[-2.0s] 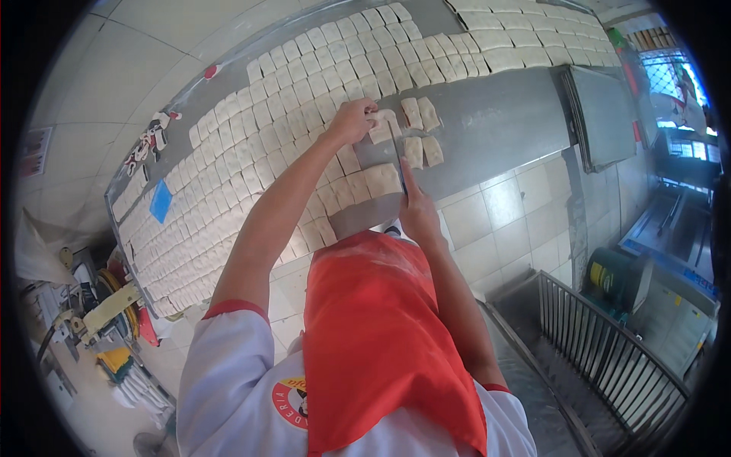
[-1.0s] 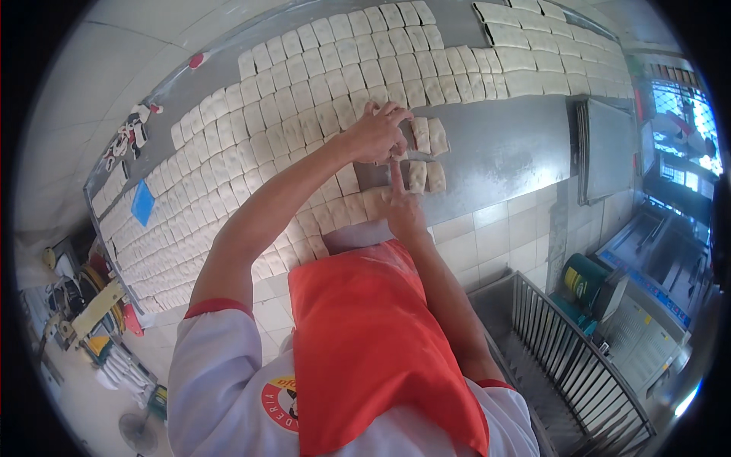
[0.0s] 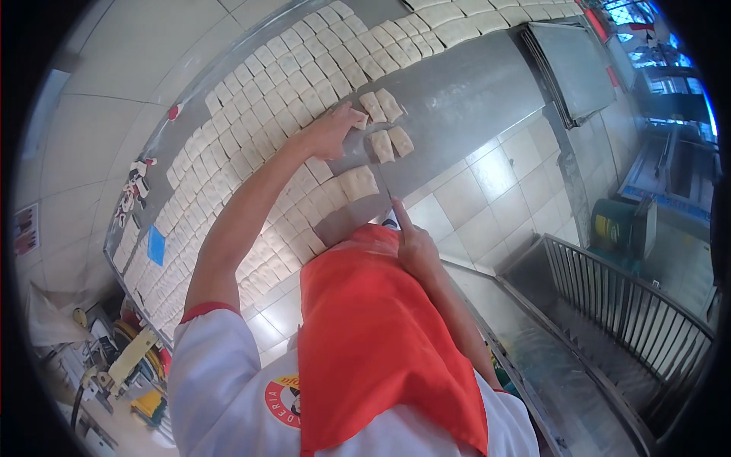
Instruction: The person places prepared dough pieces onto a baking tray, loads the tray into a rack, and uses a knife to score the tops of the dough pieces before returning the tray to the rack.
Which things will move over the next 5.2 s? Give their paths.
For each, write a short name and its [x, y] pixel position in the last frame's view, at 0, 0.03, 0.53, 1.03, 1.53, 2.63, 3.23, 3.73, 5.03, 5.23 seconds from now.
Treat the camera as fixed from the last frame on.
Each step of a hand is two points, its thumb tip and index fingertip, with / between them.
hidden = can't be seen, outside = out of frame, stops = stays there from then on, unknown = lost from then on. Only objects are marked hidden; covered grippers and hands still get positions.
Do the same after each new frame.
blue-handled knife: [386, 192] [387, 192] [394, 195] [396, 196] [393, 193] [367, 197] [367, 198] [404, 230] [491, 190] [489, 189]
small dough piece: hidden hidden [355, 145] [354, 139] hidden [342, 142] [338, 137] [338, 137] hidden hidden
left hand: [342, 143]/[358, 124] [345, 145]/[358, 125] [350, 142]/[368, 125] [358, 121]/[361, 109] [363, 144]/[355, 114] [345, 160]/[350, 139] [359, 190]/[366, 188] [350, 196]/[364, 183] [346, 130]/[350, 108] [346, 139]/[343, 110]
right hand: [404, 232]/[400, 200] [404, 233]/[400, 201] [404, 235]/[404, 201] [405, 237]/[406, 200] [405, 232]/[404, 197] [380, 232]/[373, 196] [377, 237]/[374, 203] [414, 268]/[412, 237] [485, 223]/[490, 193] [485, 222]/[488, 192]

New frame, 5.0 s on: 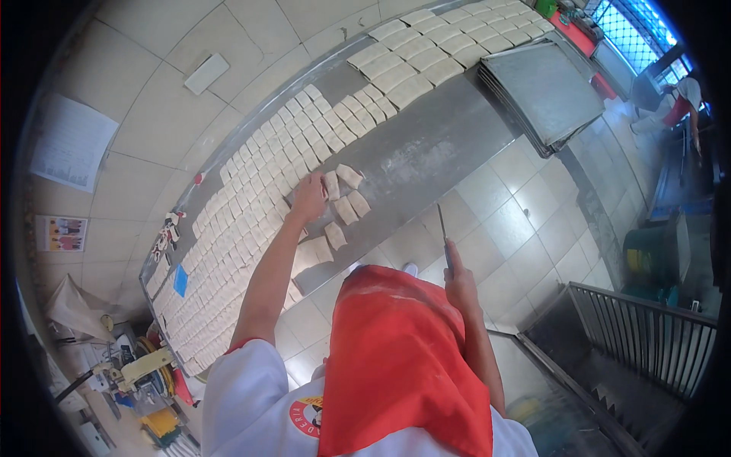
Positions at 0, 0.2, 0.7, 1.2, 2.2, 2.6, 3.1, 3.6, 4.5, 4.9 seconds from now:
blue-handled knife: [445, 238] [443, 237] [427, 236] [410, 183] [385, 183] [395, 194] stops
large rectangular dough piece: hidden hidden hidden hidden hidden [528, 27] [528, 27] [523, 34] [512, 74] [503, 79]
large rectangular dough piece: hidden hidden hidden hidden hidden [540, 20] [540, 20] [541, 20] [549, 56] [532, 66]
left hand: [320, 197]/[321, 178] [321, 205]/[317, 180] [336, 196]/[326, 170] [342, 193]/[330, 167] [403, 208]/[389, 188] [462, 139]/[433, 125] [533, 33]/[537, 43] [520, 28]/[520, 39] [506, 66]/[505, 72] [506, 79]/[488, 76]
right hand: [450, 273]/[451, 242] [450, 272]/[450, 241] [434, 272]/[436, 240] [424, 219]/[425, 190] [567, 213]/[567, 207] [571, 124]/[568, 122] [581, 55]/[573, 55] [534, 25]/[533, 27] [542, 59]/[529, 59] [526, 66]/[518, 62]

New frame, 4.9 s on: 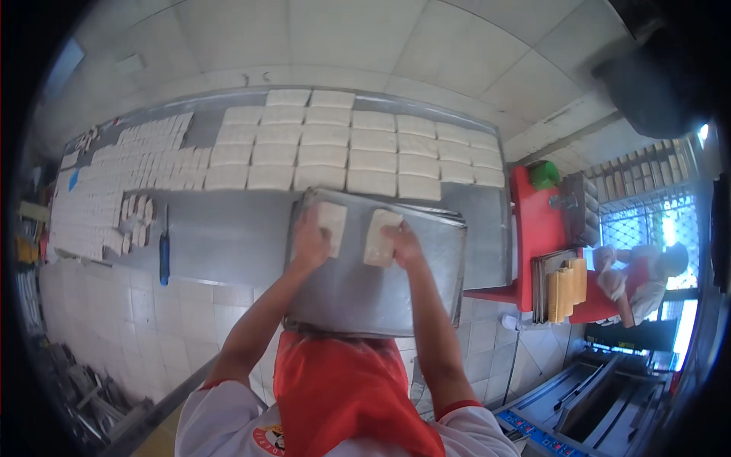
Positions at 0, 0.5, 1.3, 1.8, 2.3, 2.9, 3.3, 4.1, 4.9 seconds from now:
silver baking tray: [375, 265] [375, 265] [375, 265] [375, 265] [375, 265] [375, 265] [375, 265] [375, 265] [368, 287]
large rectangular dough piece: [383, 238] [382, 237] [382, 237] [382, 237] [382, 237] [382, 237] [382, 237] [382, 237] [387, 256]
large rectangular dough piece: [419, 187] [409, 187] [355, 250] [320, 288] [312, 279] [312, 279] [312, 279] [312, 279] [294, 275]
large rectangular dough piece: [457, 173] [445, 172] [440, 244] [434, 251] [434, 251] [434, 251] [434, 251] [434, 251] [433, 294]
large rectangular dough piece: [455, 152] [455, 152] [455, 152] [455, 152] [455, 152] [457, 151] [447, 209] [377, 298] [350, 317]
large rectangular dough piece: [489, 177] [489, 177] [489, 177] [489, 177] [489, 177] [491, 178] [499, 231] [418, 306] [390, 341]
left hand: [337, 230]/[325, 212] [407, 175]/[407, 179] [349, 237]/[358, 232] [322, 294]/[310, 269] [417, 211]/[419, 216] [453, 140]/[450, 150] [439, 197]/[442, 190] [377, 297]/[366, 274] [278, 256]/[277, 245]
right hand: [388, 230]/[395, 219] [471, 176]/[460, 180] [445, 233]/[442, 226] [347, 292]/[357, 282] [489, 231]/[481, 224] [485, 174]/[489, 173] [496, 234]/[492, 220] [425, 301]/[441, 289] [420, 356]/[414, 358]

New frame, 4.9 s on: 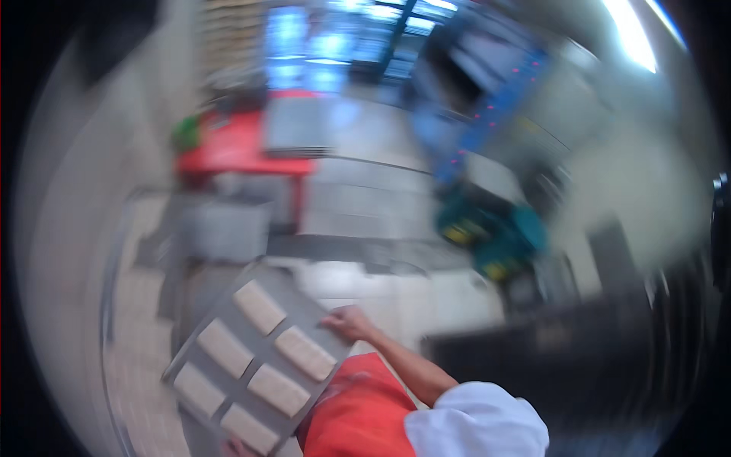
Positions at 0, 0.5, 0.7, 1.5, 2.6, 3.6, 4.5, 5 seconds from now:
silver baking tray: [257, 363] [442, 376] [547, 396] [636, 372] hidden hidden hidden hidden
large rectangular dough piece: [199, 388] [412, 308] [584, 333] [658, 353] hidden hidden hidden hidden
large rectangular dough piece: [225, 347] [476, 343] [594, 382] [656, 378] hidden hidden hidden hidden
large rectangular dough piece: [249, 428] [349, 385] [505, 365] [637, 335] hidden hidden hidden hidden
large rectangular dough piece: [259, 306] [526, 374] [602, 424] [653, 401] hidden hidden hidden hidden
large rectangular dough piece: [279, 390] [432, 420] [532, 426] [636, 377] hidden hidden hidden hidden
large rectangular dough piece: [305, 353] [486, 440] outside [633, 407] hidden hidden hidden hidden
large rectangular dough piece: [136, 246] [136, 246] [136, 246] [136, 246] [136, 246] [139, 244] [213, 398] [213, 398]
large rectangular dough piece: [159, 213] [159, 213] [159, 213] [159, 213] [159, 213] [156, 215] [214, 355] [215, 353]
left hand: [235, 438]/[229, 436] [321, 381]/[342, 342] [486, 333]/[508, 313] [620, 355]/[621, 350] [230, 332]/[222, 324] [145, 236]/[139, 232] [211, 390]/[198, 395] [125, 294]/[115, 297]
right hand: [325, 320]/[332, 322] [490, 451]/[489, 425] outside [615, 451]/[621, 429] [351, 298]/[333, 302] [160, 213]/[159, 214] [206, 346]/[205, 338] [161, 291]/[168, 294]

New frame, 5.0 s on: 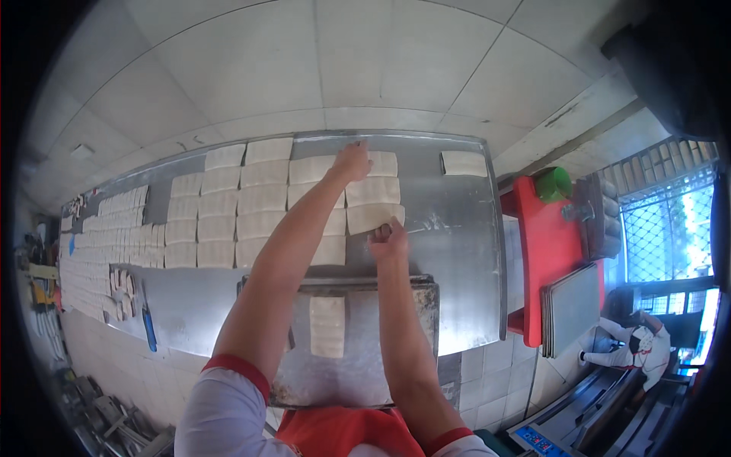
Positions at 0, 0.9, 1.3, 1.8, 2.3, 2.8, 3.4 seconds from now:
large rectangular dough piece: [375, 163] [296, 350] [289, 371] stops
large rectangular dough piece: [375, 218] [409, 318] [392, 323] stops
large rectangular dough piece: [311, 169] [311, 169] [311, 169] [311, 169] [330, 168] [302, 299] [332, 386]
large rectangular dough piece: [372, 191] [372, 191] [372, 191] [372, 191] [388, 219] [411, 337] [388, 368]
left hand: [372, 160]/[364, 143] [287, 328]/[307, 317] [293, 370]/[294, 353] [314, 276]/[307, 252] [329, 171]/[330, 156] [289, 268]/[313, 262] [350, 376]/[332, 349]
right hand: [390, 216]/[387, 220] [408, 305]/[418, 296] [320, 367]/[329, 355] [391, 267]/[387, 261] [386, 212]/[385, 195] [423, 327]/[416, 308] [396, 355]/[412, 340]

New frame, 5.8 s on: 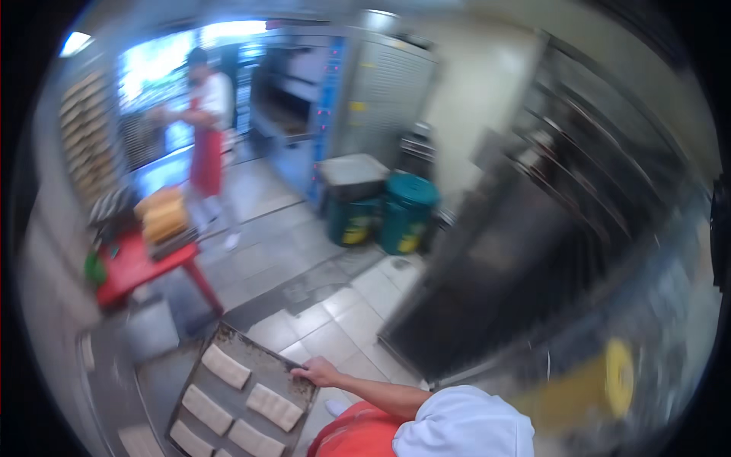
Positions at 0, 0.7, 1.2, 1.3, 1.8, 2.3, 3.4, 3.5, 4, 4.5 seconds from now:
stained baking tray: [240, 402] [521, 298] [567, 241] [571, 232] hidden hidden hidden hidden hidden hidden
large rectangular dough piece: [191, 440] [504, 234] [558, 196] [561, 193] hidden hidden hidden hidden hidden hidden
large rectangular dough piece: [207, 409] [550, 269] [593, 223] [593, 219] hidden hidden hidden hidden hidden hidden
large rectangular dough piece: hidden [504, 273] [582, 214] [583, 207] hidden hidden hidden hidden hidden hidden
large rectangular dough piece: [226, 366] [587, 302] [611, 253] [610, 245] hidden hidden hidden hidden hidden hidden
large rectangular dough piece: [255, 440] [532, 311] [583, 241] [583, 232] hidden hidden hidden hidden hidden hidden
large rectangular dough piece: [274, 407] [553, 346] [592, 274] [594, 262] hidden hidden hidden hidden hidden hidden
large rectangular dough piece: [138, 449] [138, 449] [138, 449] [138, 449] [138, 449] [138, 449] [119, 453] outside outside outside
large rectangular dough piece: [88, 352] [88, 352] [88, 352] [88, 352] [88, 352] [88, 352] [92, 361] [96, 367] [184, 431] [191, 422]
left hand: outside/[272, 452] [461, 327]/[457, 316] [530, 240]/[531, 239] [539, 229]/[540, 230] [510, 244]/[503, 221] [200, 361]/[188, 361] unknown
right hand: [291, 372]/[303, 373] [575, 388]/[569, 384] [619, 316]/[610, 313] [623, 305]/[612, 301] [511, 287]/[497, 287] [265, 306]/[264, 318] [96, 357]/[93, 357] [101, 363]/[97, 365] [177, 429]/[176, 433] [148, 443]/[139, 441]

